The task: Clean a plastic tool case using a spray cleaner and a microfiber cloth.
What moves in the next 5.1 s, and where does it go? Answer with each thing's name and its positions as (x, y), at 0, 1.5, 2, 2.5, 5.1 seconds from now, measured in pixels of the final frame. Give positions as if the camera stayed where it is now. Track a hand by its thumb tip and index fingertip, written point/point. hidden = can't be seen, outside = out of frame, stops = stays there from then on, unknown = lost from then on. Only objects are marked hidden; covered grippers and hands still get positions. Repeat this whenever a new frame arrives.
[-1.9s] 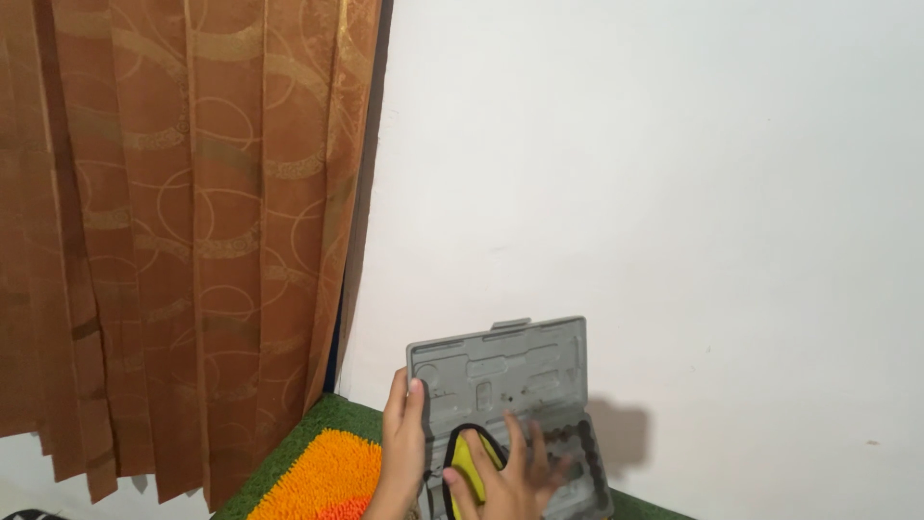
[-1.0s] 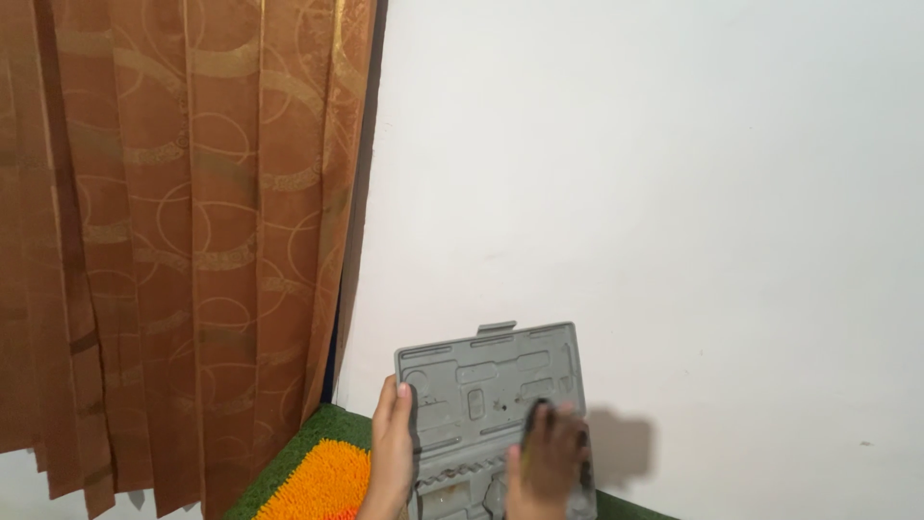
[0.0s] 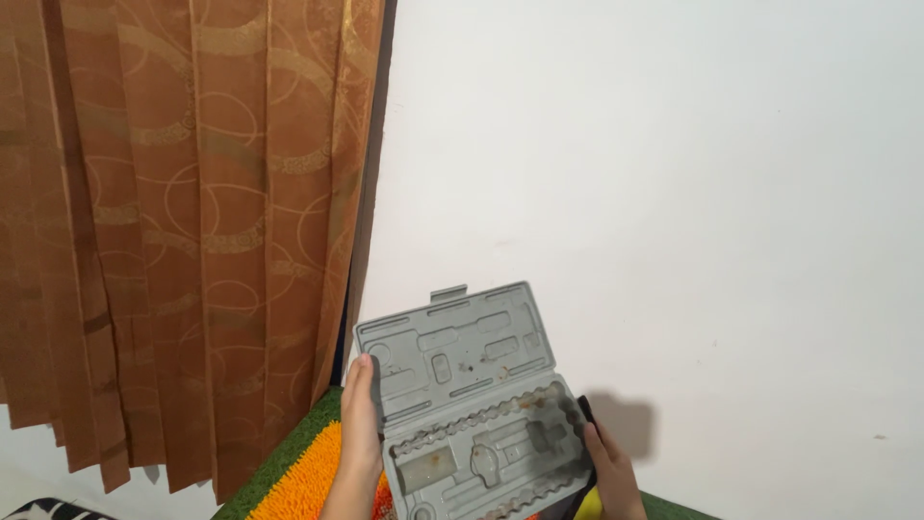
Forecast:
gray plastic tool case: (469, 406) (442, 465) (437, 465) (432, 465) (409, 456)
yellow microfiber cloth with black trim: (585, 491) (523, 464) (491, 493) (530, 504) (466, 504)
left hand: (361, 356)/(383, 347) (361, 495)/(374, 484) unknown
right hand: (599, 426)/(584, 413) (499, 469)/(512, 437) (457, 500)/(475, 469) (532, 442)/(532, 420) (464, 482)/(450, 472)

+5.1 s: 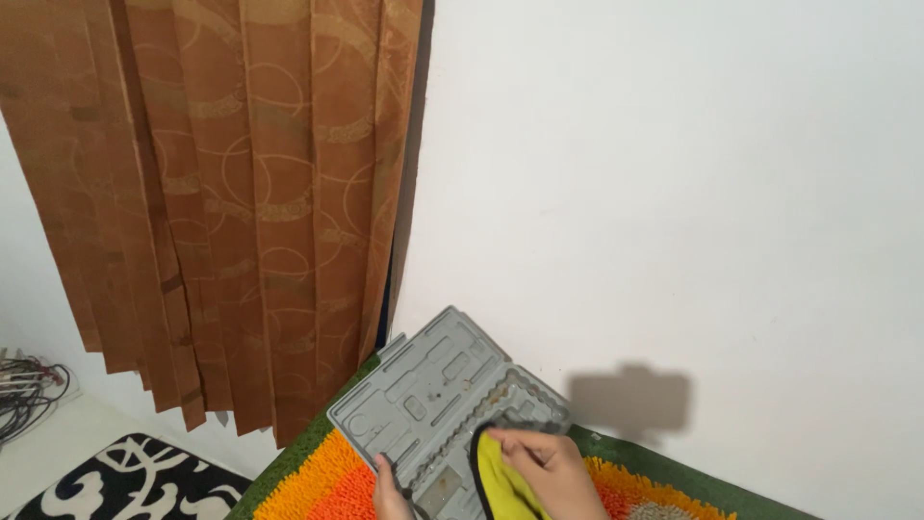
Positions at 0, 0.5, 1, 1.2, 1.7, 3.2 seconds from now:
yellow microfiber cloth with black trim: (504, 480) (502, 487) (497, 498) (502, 493) (471, 497) (459, 497)
right hand: (502, 458)/(488, 446) (426, 509)/(430, 480) (430, 512)/(436, 475) (434, 512)/(441, 472) (469, 484)/(460, 467) (427, 498)/(423, 492)

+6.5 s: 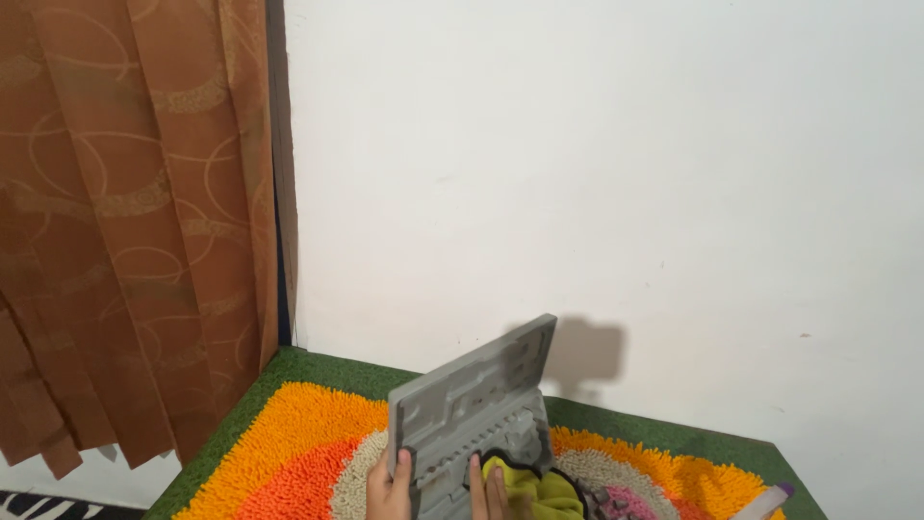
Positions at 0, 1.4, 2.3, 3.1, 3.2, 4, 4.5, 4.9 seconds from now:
gray plastic tool case: (471, 430) (463, 431) (464, 433) (459, 434) (457, 431) (452, 428) (458, 428) (459, 431)
left hand: (404, 451)/(408, 437) (387, 436)/(402, 426) (389, 441)/(402, 429) (386, 433)/(400, 430) (383, 433)/(398, 429) (380, 428)/(394, 419) (384, 431)/(398, 423) (388, 435)/(400, 426)
right hand: outside/(478, 479) (502, 477)/(519, 449) (542, 455)/(556, 435) (546, 460)/(553, 444) (547, 461)/(552, 447) (552, 456)/(549, 446) (557, 445)/(556, 426) (550, 443)/(547, 427)

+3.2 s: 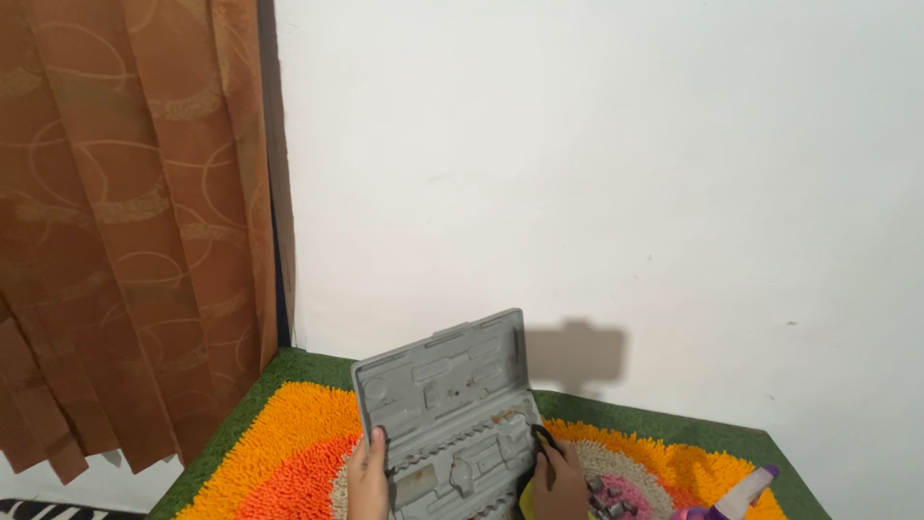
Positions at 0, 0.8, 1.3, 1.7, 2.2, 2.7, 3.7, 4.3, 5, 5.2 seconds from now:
gray plastic tool case: (450, 428) (445, 425) (451, 425) (453, 428) (455, 430) (462, 430) (418, 405) (443, 424) (449, 424) (442, 419)
yellow microfiber cloth with black trim: (536, 481) (542, 494) (542, 480) (538, 481) (527, 469) (536, 471) (542, 482) (572, 509) (554, 496) (551, 498)
left hand: (377, 432)/(392, 427) (373, 427)/(387, 418) (378, 430)/(392, 422) (382, 434)/(394, 424) (382, 438)/(391, 427) (392, 440)/(401, 432) (340, 426)/(363, 420) (375, 435)/(388, 429) (380, 434)/(389, 428) (374, 430)/(385, 430)
right hand: (540, 455)/(545, 441) (545, 450)/(542, 441) (548, 439)/(548, 420) (543, 437)/(539, 421) (515, 456)/(508, 425) (496, 446)/(510, 415) (545, 450)/(545, 425) (519, 481)/(524, 449) (480, 497)/(485, 489) (472, 503)/(479, 505)

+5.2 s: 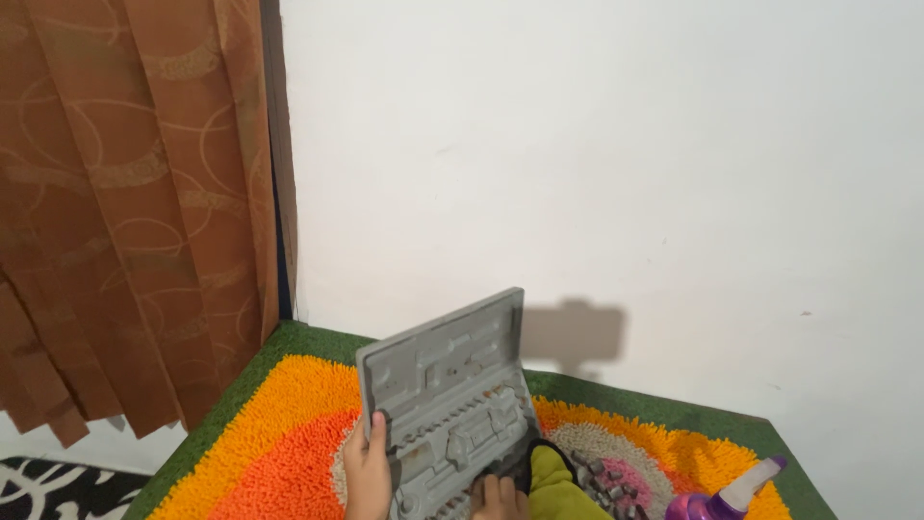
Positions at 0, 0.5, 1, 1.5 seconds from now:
yellow microfiber cloth with black trim: (554, 488) (537, 506) (518, 513) (530, 509)
right hand: (475, 491)/(482, 493) outside/(446, 517) outside outside/(441, 519)

